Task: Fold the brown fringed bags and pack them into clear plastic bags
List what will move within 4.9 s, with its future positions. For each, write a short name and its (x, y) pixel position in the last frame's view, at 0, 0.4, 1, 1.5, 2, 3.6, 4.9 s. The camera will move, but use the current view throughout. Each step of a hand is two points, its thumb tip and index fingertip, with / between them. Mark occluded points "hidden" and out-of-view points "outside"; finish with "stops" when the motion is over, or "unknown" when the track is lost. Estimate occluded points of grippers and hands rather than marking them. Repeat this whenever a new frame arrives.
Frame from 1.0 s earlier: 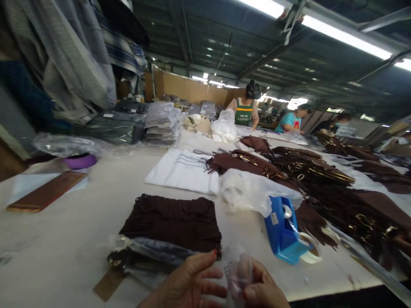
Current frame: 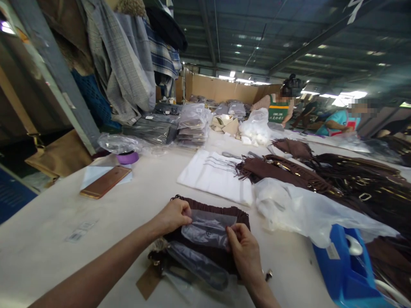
small clear plastic packet: (207, 230) (214, 226) (216, 218) (214, 200) (214, 200) (214, 200) hidden
left hand: (187, 222)/(189, 221) (206, 237)/(217, 226) (207, 241)/(220, 226) (214, 206)/(218, 201) (212, 179)/(214, 182) (177, 184)/(177, 184) unknown
right hand: (228, 227)/(230, 236) (229, 232)/(231, 232) (222, 195)/(218, 191) (221, 190)/(225, 191) (225, 184)/(226, 186) (252, 197)/(256, 203) unknown

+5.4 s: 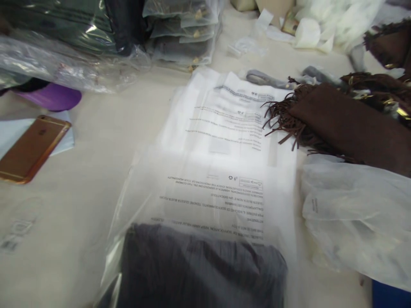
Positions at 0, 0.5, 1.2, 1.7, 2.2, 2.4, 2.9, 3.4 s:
brown fringed bag: (202, 272) (197, 296) (191, 283) (171, 307) (178, 282) (179, 288) (207, 293) (217, 274)
large clear printed plastic bag: (202, 235) (205, 248) (201, 248) (182, 288) (182, 274) (181, 296) (217, 287) (221, 244)
right hand: (266, 263)/(273, 242) outside outside outside/(142, 303) (111, 259)/(120, 259) (101, 294)/(114, 290) (129, 284)/(129, 281) outside

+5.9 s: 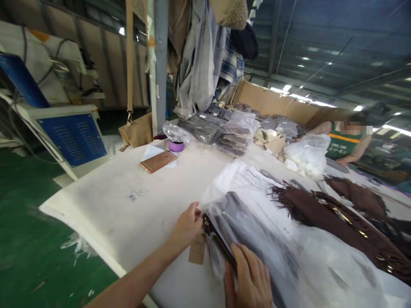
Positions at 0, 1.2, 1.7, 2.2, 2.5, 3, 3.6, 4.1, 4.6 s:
brown fringed bag: (247, 244) (242, 222) (248, 236) (250, 238) (251, 238) (251, 239) (251, 232) stops
large clear printed plastic bag: (256, 231) (246, 213) (251, 230) (254, 227) (254, 228) (253, 227) (254, 224) stops
left hand: (197, 219)/(201, 207) (227, 218)/(240, 216) (225, 221)/(226, 228) (224, 222)/(224, 230) (221, 226)/(221, 233) (217, 227)/(219, 229) (219, 221)/(216, 227) unknown
right hand: (225, 253)/(226, 236) (199, 215)/(203, 227) (232, 295)/(230, 278) (227, 246)/(229, 238) (234, 243)/(228, 232) (231, 244)/(228, 230) (235, 234)/(230, 222) (239, 234)/(234, 224) (240, 233)/(233, 226)

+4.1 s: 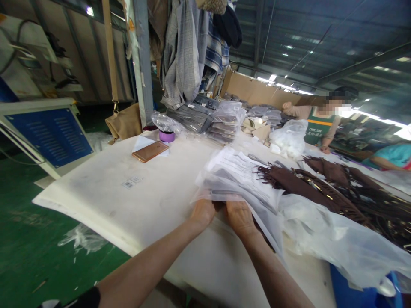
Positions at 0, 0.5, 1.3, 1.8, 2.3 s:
right hand: (230, 206)/(225, 199) (231, 205)/(225, 201) (227, 208)/(223, 204) (230, 212)/(226, 202) (236, 213)/(231, 204)

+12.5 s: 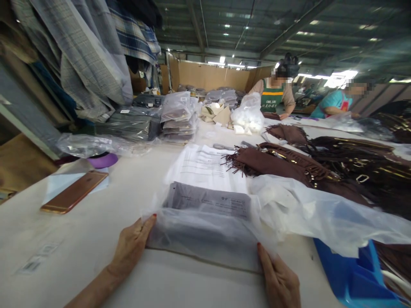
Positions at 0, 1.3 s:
left hand: (154, 217)/(155, 222) (203, 219)/(212, 212)
right hand: (258, 251)/(257, 259) (408, 305)/(387, 295)

